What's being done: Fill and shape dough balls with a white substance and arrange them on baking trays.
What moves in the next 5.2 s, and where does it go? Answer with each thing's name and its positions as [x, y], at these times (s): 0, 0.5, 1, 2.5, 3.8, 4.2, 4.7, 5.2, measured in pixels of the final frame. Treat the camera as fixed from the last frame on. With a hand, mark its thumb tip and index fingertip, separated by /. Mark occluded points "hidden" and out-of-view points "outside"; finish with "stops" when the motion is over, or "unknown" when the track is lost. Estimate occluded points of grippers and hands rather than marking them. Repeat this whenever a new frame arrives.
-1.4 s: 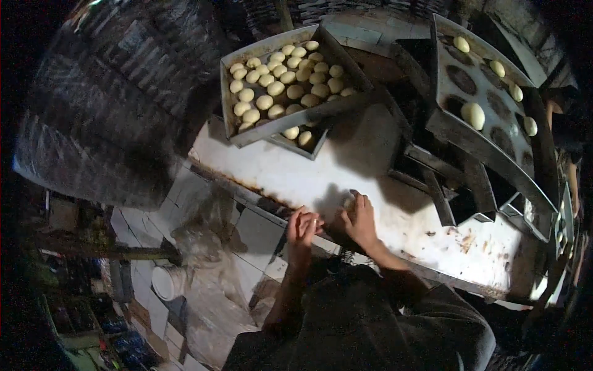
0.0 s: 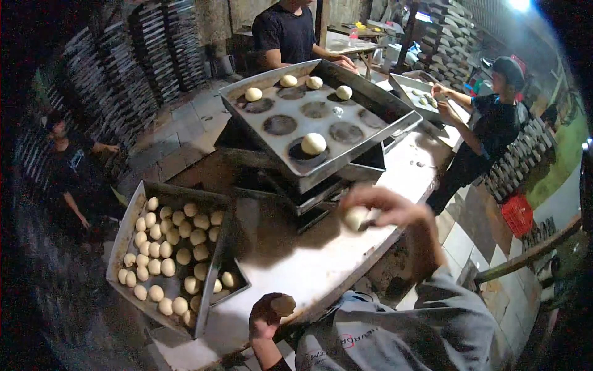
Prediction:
filled dough ball: [356, 218] [349, 142] [342, 98] stops
pale dough ball: [283, 305] [338, 265] [389, 254] [405, 178] [408, 171] [429, 200] [454, 220] [447, 317]
small metal spoon: hidden hidden hidden [381, 121] [427, 148] [441, 160] [448, 165] hidden
left hand: [266, 310]/[275, 297] [336, 270]/[330, 259] [386, 261]/[388, 248] [401, 180]/[401, 178] [402, 171]/[404, 167] [429, 200]/[424, 197] [452, 224]/[448, 221] [454, 317]/[439, 322]
right hand: [360, 228]/[338, 210] [326, 141]/[316, 130] [408, 164]/[403, 161] [386, 127]/[385, 128] [424, 162]/[420, 161] [432, 174]/[430, 173] [463, 220]/[461, 214] [447, 310]/[444, 309]

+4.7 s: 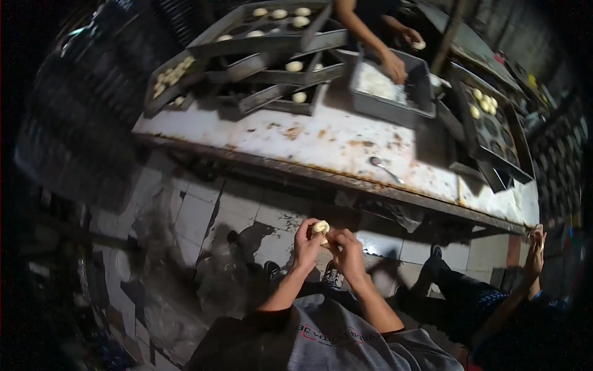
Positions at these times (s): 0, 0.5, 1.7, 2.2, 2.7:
pale dough ball: [321, 230] [190, 252] [204, 135] [209, 135] [202, 128]
pale dough ball: hidden hidden hidden [172, 97] [148, 84]
left hand: [320, 233]/[318, 224] [189, 259]/[186, 246] [156, 130]/[157, 126] [172, 99]/[176, 93] [147, 85]/[149, 79]
right hand: [326, 243]/[332, 234] [193, 246]/[197, 245] [204, 137]/[207, 128] [211, 136]/[213, 129] [197, 131]/[201, 126]

